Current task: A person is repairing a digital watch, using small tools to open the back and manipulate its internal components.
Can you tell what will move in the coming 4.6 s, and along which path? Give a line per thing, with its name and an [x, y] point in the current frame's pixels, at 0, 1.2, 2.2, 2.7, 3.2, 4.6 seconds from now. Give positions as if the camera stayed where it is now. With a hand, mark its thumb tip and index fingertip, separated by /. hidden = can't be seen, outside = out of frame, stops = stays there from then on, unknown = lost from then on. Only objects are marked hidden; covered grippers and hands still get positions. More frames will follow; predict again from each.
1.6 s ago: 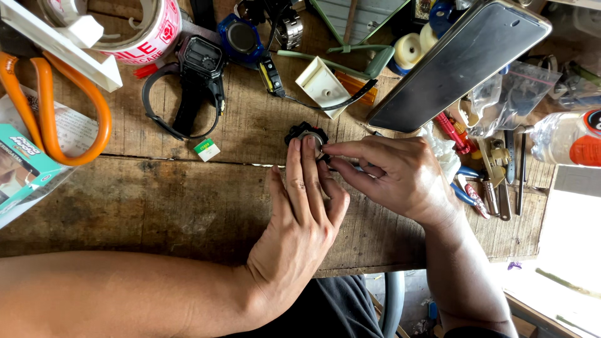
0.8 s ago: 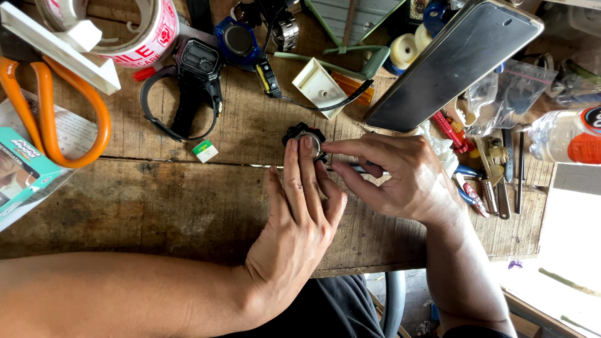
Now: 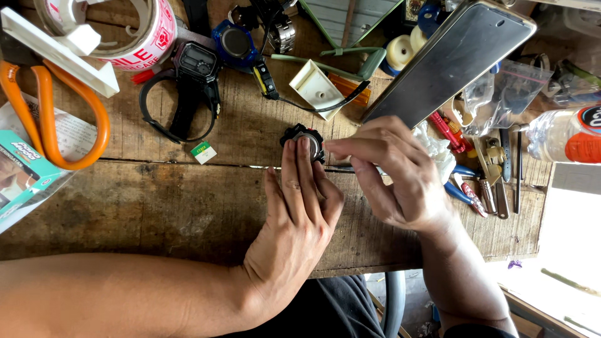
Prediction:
small black precision screwdriver: hidden [347, 141] [342, 145] [340, 145] [339, 145] [331, 151]
right hand: [355, 155]/[335, 142] [355, 137]/[357, 124] [346, 143]/[346, 131] [345, 145]/[345, 134] [344, 145]/[343, 135] [331, 161]/[324, 125]

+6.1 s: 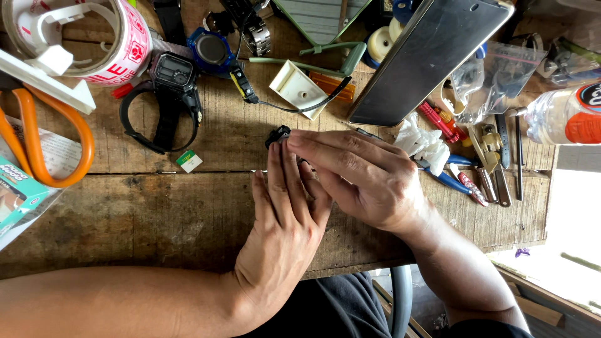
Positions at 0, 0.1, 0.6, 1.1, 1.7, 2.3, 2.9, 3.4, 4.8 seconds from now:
right hand: [316, 161]/[300, 145] [310, 165]/[302, 146] [304, 166]/[296, 144] [305, 167]/[297, 146] [309, 153]/[294, 137] [300, 155]/[295, 139] [301, 161]/[291, 142] [296, 153]/[289, 137] [305, 146]/[300, 137]

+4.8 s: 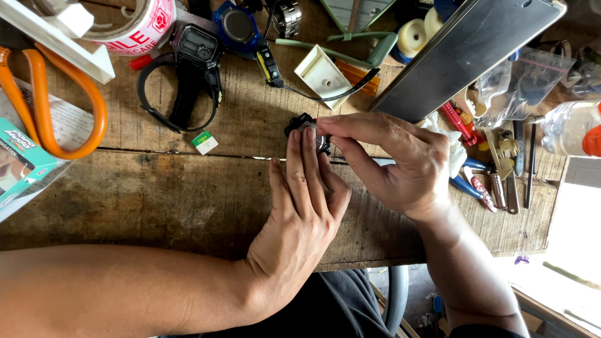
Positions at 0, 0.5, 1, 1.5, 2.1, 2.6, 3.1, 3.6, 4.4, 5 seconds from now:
black digital watch case with silver back: [307, 133] [307, 133] [306, 132] [307, 133] [308, 132] [307, 132] [307, 131] [308, 132] [299, 135] [285, 139]
small black precision screwdriver: hidden [338, 139] [326, 147] hidden hidden [342, 146] [343, 146] [343, 146] [393, 131] hidden
left hand: [328, 190]/[317, 160] [327, 190]/[318, 160] [326, 187]/[316, 163] [330, 191]/[315, 163] [328, 191]/[316, 167] [329, 192]/[317, 166] [328, 191]/[319, 165] [329, 193]/[319, 167] [336, 179]/[335, 148] [332, 209]/[340, 170]
right hand: [332, 134]/[330, 124] [323, 141]/[342, 126] [329, 146]/[331, 132] [325, 148]/[329, 134] [322, 157]/[325, 142] [321, 152]/[332, 129] [329, 155]/[323, 135] [324, 155]/[346, 141] [428, 122]/[398, 116] [285, 130]/[276, 120]

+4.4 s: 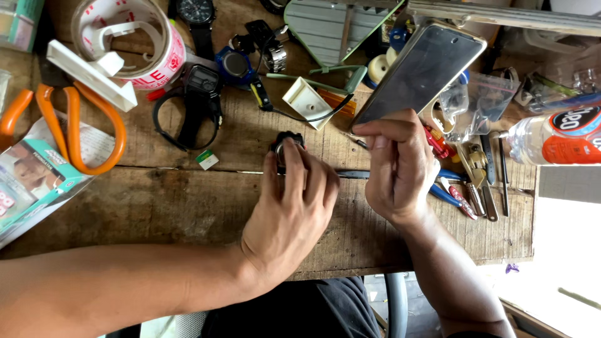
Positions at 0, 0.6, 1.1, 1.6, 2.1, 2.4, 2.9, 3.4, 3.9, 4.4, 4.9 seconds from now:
black digital watch case with silver back: [287, 149] [276, 152] [283, 160] [286, 164] [287, 150] stops
small black precision screwdriver: [361, 140] hidden hidden hidden hidden hidden hidden hidden hidden [324, 132] [311, 133]
left hand: [320, 185]/[318, 159] [320, 213]/[325, 179] [314, 216]/[316, 195] [316, 216]/[320, 192] [319, 211]/[322, 190] [323, 210]/[327, 189] [317, 207]/[318, 186] [320, 207]/[319, 186] [322, 207]/[323, 185] [325, 207]/[319, 188] [324, 201]/[320, 185]
right hand: [386, 131]/[364, 128] [275, 143]/[267, 135] [251, 140]/[248, 138] [258, 143]/[261, 132] [302, 145]/[300, 142] [304, 144]/[301, 138] [305, 145]/[301, 140] [307, 145]/[301, 143] [305, 146]/[300, 141] [331, 130]/[320, 124] [323, 129]/[321, 119]

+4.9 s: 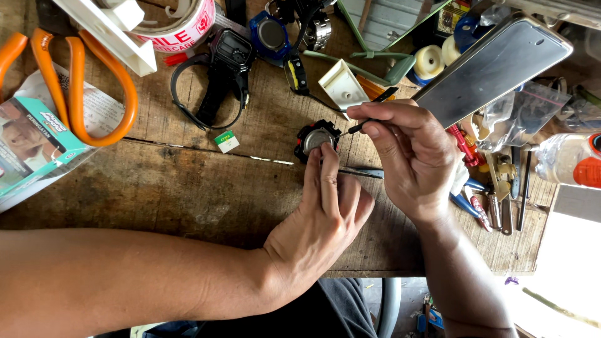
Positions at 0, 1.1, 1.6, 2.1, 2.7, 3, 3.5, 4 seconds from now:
small black precision screwdriver: [355, 129] [344, 133] [340, 129] [342, 130] [344, 131] [352, 132] [347, 130] [362, 131]
right hand: [370, 125]/[371, 114] [355, 130]/[351, 118] [341, 133]/[348, 118] [348, 131]/[349, 122] [344, 135]/[352, 125] [364, 129]/[351, 111] [349, 130]/[351, 117] [340, 133]/[360, 110]

